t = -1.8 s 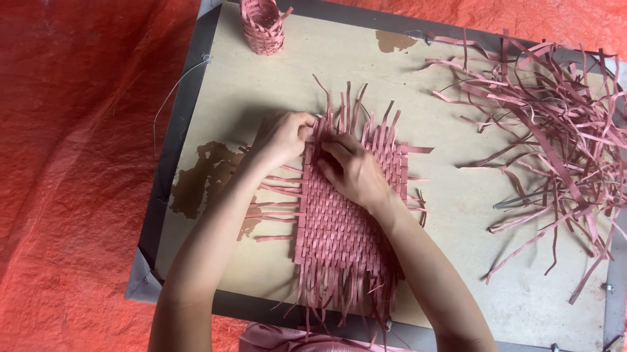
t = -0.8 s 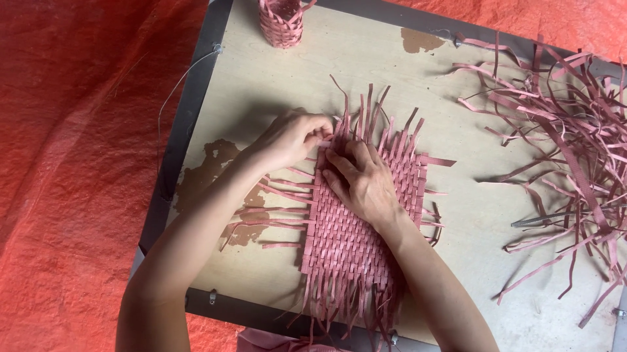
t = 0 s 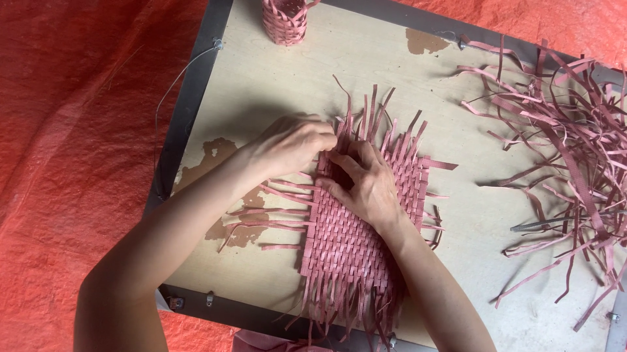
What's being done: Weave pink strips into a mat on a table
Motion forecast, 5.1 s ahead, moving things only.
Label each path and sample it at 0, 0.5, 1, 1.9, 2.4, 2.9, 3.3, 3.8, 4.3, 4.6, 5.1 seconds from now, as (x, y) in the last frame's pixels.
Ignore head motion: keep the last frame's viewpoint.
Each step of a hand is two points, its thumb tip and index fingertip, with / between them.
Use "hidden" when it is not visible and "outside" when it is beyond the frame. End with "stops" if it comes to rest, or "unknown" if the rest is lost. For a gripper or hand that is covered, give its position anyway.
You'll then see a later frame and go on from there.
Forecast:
left hand: (319, 144)/(323, 152) (330, 153)/(337, 138) (327, 151)/(337, 142) (329, 150)/(332, 150) (329, 142)/(326, 149) (323, 147)/(323, 150) (333, 134)/(333, 140) (319, 141)/(318, 148) (330, 149)/(324, 148) (322, 157)/(321, 154) (316, 169)/(324, 148)

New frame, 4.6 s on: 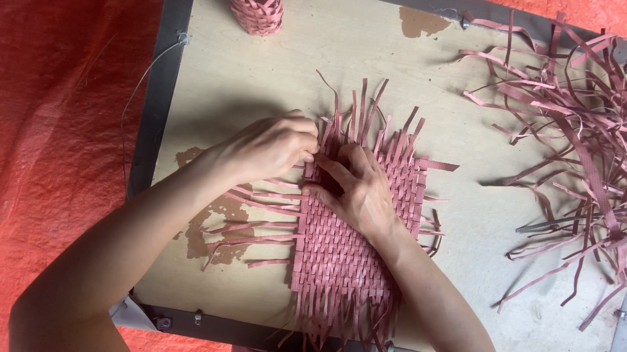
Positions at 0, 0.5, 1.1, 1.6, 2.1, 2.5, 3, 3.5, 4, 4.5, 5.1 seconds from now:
left hand: (307, 161)/(306, 158) (301, 174)/(309, 150) (299, 171)/(304, 157) (294, 160)/(299, 144) (298, 146)/(301, 146) (296, 149)/(300, 144) (296, 174)/(302, 151) (287, 160)/(302, 148) (262, 200)/(265, 204) (264, 201)/(263, 200) (271, 210)/(266, 206)
right hand: (310, 187)/(320, 160) (307, 189)/(319, 157) (305, 189)/(320, 158) (310, 185)/(312, 168) (311, 182)/(322, 149) (313, 182)/(317, 149) (313, 183)/(315, 155) (324, 179)/(317, 162) (333, 171)/(322, 163) (336, 209)/(328, 205) (346, 203)/(336, 198)

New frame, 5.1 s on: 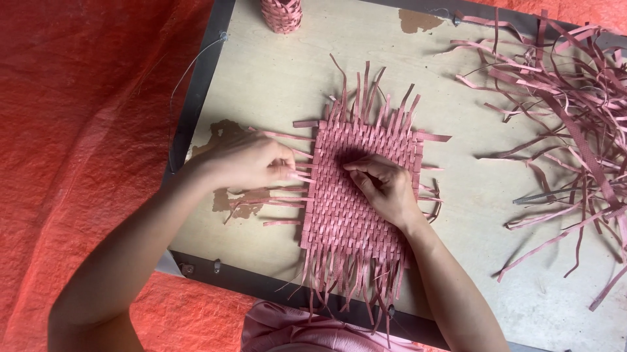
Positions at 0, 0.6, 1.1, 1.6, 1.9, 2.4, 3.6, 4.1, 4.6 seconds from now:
left hand: (290, 175)/(286, 175) (314, 177)/(315, 173) (318, 174)/(318, 174) (313, 181)/(305, 187) (313, 180)/(301, 184) (315, 172)/(303, 179) (319, 178)/(311, 182) (320, 176)/(316, 179) (316, 181)/(311, 182)

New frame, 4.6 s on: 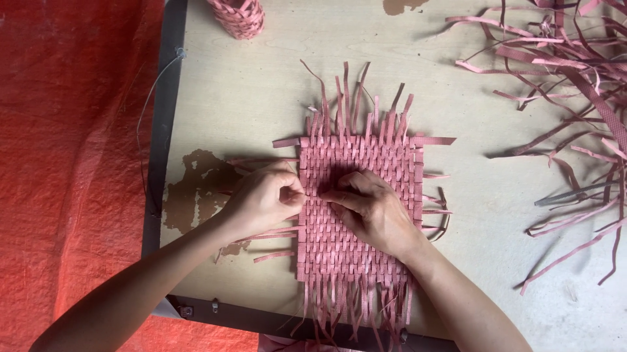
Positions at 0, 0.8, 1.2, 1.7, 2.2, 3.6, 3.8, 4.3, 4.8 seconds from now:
pink woven mat: (359, 208) (360, 208) (360, 211) (364, 211) (366, 213) (369, 215) (369, 216) (374, 213) (373, 211)
left hand: (299, 203)/(295, 204) (304, 201)/(302, 204) (303, 202)/(298, 204) (305, 203)/(297, 203) (306, 206)/(300, 206) (307, 207)/(304, 204) (309, 207)/(305, 202) (316, 205)/(313, 205) (315, 200)/(313, 201)
right hand: (336, 203)/(326, 200) (336, 203)/(326, 200) (336, 206)/(327, 201) (339, 194)/(315, 197) (331, 186)/(298, 190) (332, 197)/(293, 208) (333, 197)/(287, 209) (346, 196)/(319, 199) (350, 206)/(346, 198)

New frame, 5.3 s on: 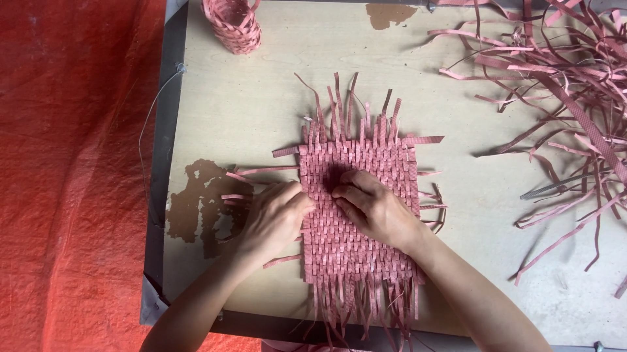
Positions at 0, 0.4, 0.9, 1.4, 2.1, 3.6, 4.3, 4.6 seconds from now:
right hand: (339, 202)/(337, 197) (338, 202)/(334, 197) (339, 202)/(333, 197) (340, 205)/(330, 204) (331, 194)/(307, 206) (340, 200)/(309, 209) (338, 210)/(338, 202) (340, 208)/(340, 200)

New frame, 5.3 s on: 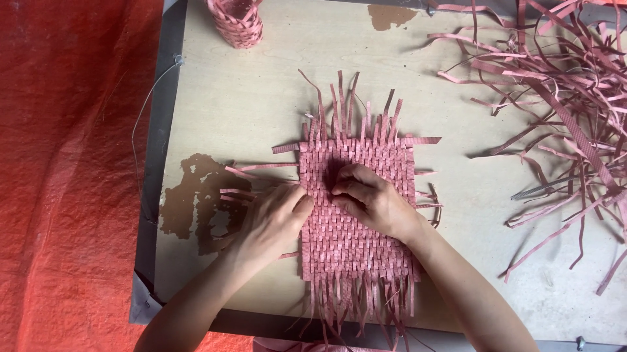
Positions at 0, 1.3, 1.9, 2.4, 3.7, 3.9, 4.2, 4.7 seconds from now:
left hand: (300, 206)/(303, 206) (297, 204)/(299, 209) (294, 206)/(300, 206) (284, 208)/(297, 209) (307, 219)/(305, 203) (304, 213)/(303, 205) stops
right hand: (337, 201)/(336, 195) (336, 203)/(337, 197) (336, 200)/(335, 195) (337, 199)/(335, 194) (321, 223)/(325, 211) (327, 221)/(333, 203) (327, 221)/(336, 200) (334, 210)/(332, 202)

